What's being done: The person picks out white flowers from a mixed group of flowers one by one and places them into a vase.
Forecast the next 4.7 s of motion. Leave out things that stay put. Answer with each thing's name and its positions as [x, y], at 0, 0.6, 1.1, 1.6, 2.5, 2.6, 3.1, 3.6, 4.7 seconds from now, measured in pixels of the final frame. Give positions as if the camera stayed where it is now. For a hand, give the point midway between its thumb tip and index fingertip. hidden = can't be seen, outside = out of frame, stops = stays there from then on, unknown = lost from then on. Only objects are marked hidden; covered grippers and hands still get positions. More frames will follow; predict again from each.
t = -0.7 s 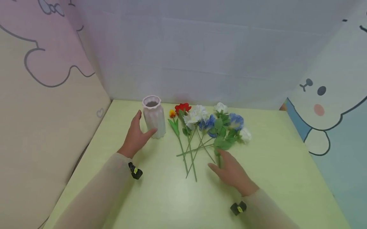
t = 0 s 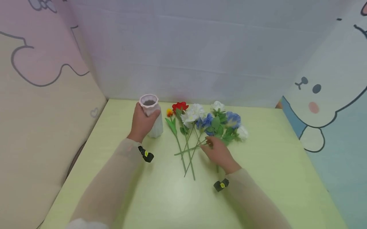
white iris flower: [189, 118] [189, 118] [189, 118] [189, 118] [190, 118] [189, 117] [191, 105] [193, 104] [196, 83]
right hand: [203, 141] [195, 136] [196, 132] [196, 133] [192, 129] [192, 128] [194, 119] [197, 115] [185, 96]

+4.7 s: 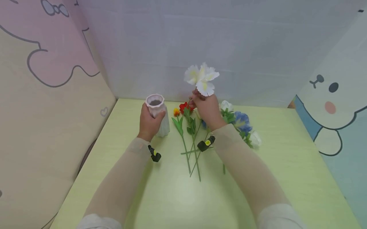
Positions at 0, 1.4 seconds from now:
white iris flower: [201, 81] [176, 51]
right hand: [191, 95] [169, 69]

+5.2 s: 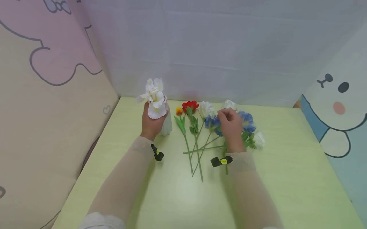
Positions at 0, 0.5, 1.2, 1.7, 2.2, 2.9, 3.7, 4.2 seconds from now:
white iris flower: [206, 110] [206, 110] [206, 110] [206, 110] [204, 108] [203, 94] [198, 65] [200, 41]
right hand: [217, 112] [210, 125] [204, 126] [199, 127] [199, 126] [198, 113] [186, 87] [184, 67]

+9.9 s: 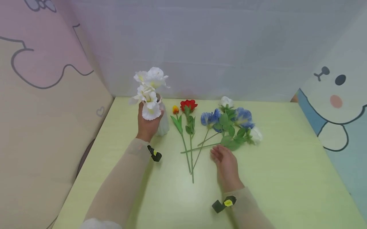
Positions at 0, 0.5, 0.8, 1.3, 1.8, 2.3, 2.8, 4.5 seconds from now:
white rose with leafy stem: [235, 139] [235, 139] [235, 138] [235, 138] [237, 134] [236, 121] [234, 109] [199, 45]
right hand: [217, 147] [216, 146] [213, 144] [213, 142] [215, 139] [217, 129] [212, 122] [184, 63]

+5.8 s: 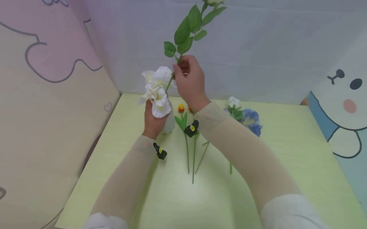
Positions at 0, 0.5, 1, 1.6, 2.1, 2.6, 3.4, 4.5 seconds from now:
white rose with leafy stem: hidden [194, 56] [196, 67] [183, 62] [175, 61] [165, 64] [166, 75] [166, 80]

